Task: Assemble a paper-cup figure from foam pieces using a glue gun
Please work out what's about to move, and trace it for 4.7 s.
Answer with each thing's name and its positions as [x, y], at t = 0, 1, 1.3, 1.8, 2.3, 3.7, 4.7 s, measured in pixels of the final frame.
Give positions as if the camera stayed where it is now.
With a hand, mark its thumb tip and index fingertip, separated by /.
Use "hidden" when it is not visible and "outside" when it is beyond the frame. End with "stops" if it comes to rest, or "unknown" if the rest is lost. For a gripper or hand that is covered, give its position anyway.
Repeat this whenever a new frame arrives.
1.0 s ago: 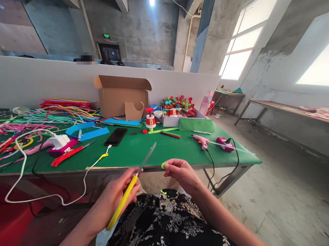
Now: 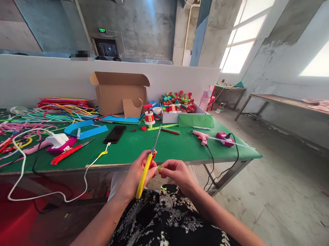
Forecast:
yellow and red handled scissors: [152, 154] [154, 158] [155, 157] [164, 172] [165, 172] [165, 172] [163, 173]
small green foam piece: [160, 167] [161, 167] [161, 165] [174, 153] [174, 155] hidden hidden
left hand: [160, 166]/[157, 154] [160, 166]/[156, 154] [160, 161]/[157, 151] [158, 180]/[162, 163] [160, 180]/[163, 162] [160, 181]/[164, 163] [158, 181]/[164, 164]
right hand: [157, 170]/[161, 172] [157, 170]/[160, 172] [160, 165]/[161, 168] [175, 154]/[175, 155] stops

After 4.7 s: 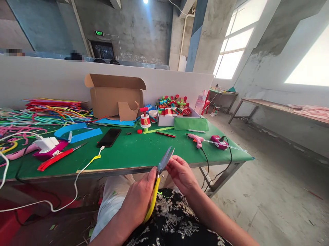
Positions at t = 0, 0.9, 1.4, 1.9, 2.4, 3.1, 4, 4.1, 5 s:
yellow and red handled scissors: [158, 177] [152, 181] [149, 185] [147, 186] [144, 163] [145, 184] stops
left hand: [153, 185]/[159, 167] [145, 190]/[153, 171] [143, 195]/[151, 175] [144, 196]/[150, 182] [150, 171]/[149, 159] [138, 193]/[151, 175] [142, 193]/[151, 186] stops
right hand: [169, 158]/[169, 161] [167, 163]/[168, 164] [165, 166]/[167, 168] [165, 166]/[166, 168] [160, 167]/[164, 169] [162, 170]/[164, 172] stops

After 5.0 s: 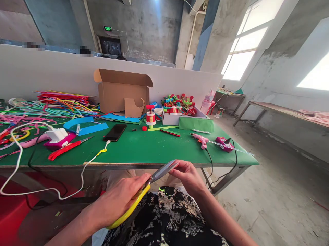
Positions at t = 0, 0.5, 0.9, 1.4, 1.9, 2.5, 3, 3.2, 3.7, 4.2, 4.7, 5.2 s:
yellow and red handled scissors: [150, 182] [150, 183] [149, 183] [150, 163] [155, 163] [148, 156] [161, 177] [163, 176] stops
small green foam piece: hidden hidden hidden [159, 180] [160, 175] [165, 161] [177, 156] [177, 156] hidden hidden hidden hidden
left hand: [145, 189]/[154, 182] [145, 191]/[154, 186] [144, 192]/[153, 187] [157, 175]/[157, 160] [160, 174]/[159, 159] [164, 159]/[154, 150] [158, 185]/[162, 167] [159, 185]/[163, 166] [161, 184]/[165, 166] [161, 183]/[167, 166] stops
right hand: [168, 170]/[169, 172] [168, 170]/[169, 172] [168, 170]/[170, 172] [157, 181]/[161, 182] [157, 173]/[161, 178] [164, 162]/[165, 164] [177, 157]/[179, 160] stops

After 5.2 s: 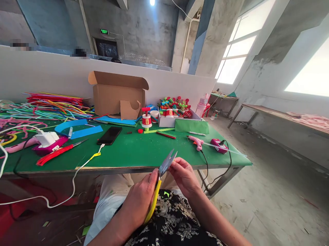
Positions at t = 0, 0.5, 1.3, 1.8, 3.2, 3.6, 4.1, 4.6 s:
yellow and red handled scissors: [159, 178] [157, 181] [146, 166] [146, 164] [160, 180] stops
small green foam piece: hidden hidden [160, 175] [157, 175] [170, 161] hidden hidden hidden
left hand: [154, 185]/[160, 169] [152, 188]/[159, 172] [156, 177]/[153, 161] [158, 174]/[152, 160] [153, 190]/[160, 171] stops
right hand: [172, 161]/[173, 164] [172, 163]/[173, 165] [159, 177]/[161, 178] [160, 168]/[160, 175] [171, 163]/[173, 165] stops

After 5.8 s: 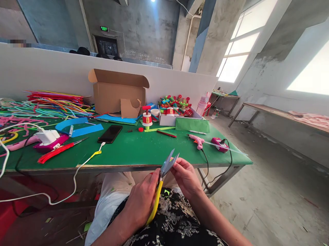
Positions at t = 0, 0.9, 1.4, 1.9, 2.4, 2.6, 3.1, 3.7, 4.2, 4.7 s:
yellow and red handled scissors: [161, 178] [161, 178] [159, 180] [156, 182] [153, 186] [152, 188] [152, 191] [149, 195] [98, 163] hidden
small green foam piece: hidden hidden hidden hidden hidden hidden hidden hidden [171, 165] [161, 172]
left hand: [155, 190]/[162, 169] [158, 188]/[162, 169] [154, 188]/[161, 170] [151, 189]/[159, 173] [146, 193]/[154, 177] [144, 196]/[153, 179] [142, 200]/[152, 184] [143, 205]/[154, 191] [97, 169]/[96, 163] unknown
right hand: [173, 162]/[174, 164] [173, 163]/[174, 165] [173, 163]/[174, 166] [171, 165]/[172, 167] [169, 169]/[171, 171] [169, 172]/[171, 172] [169, 174]/[170, 173] [170, 177]/[169, 175] [170, 165]/[173, 167] [162, 172]/[166, 174]

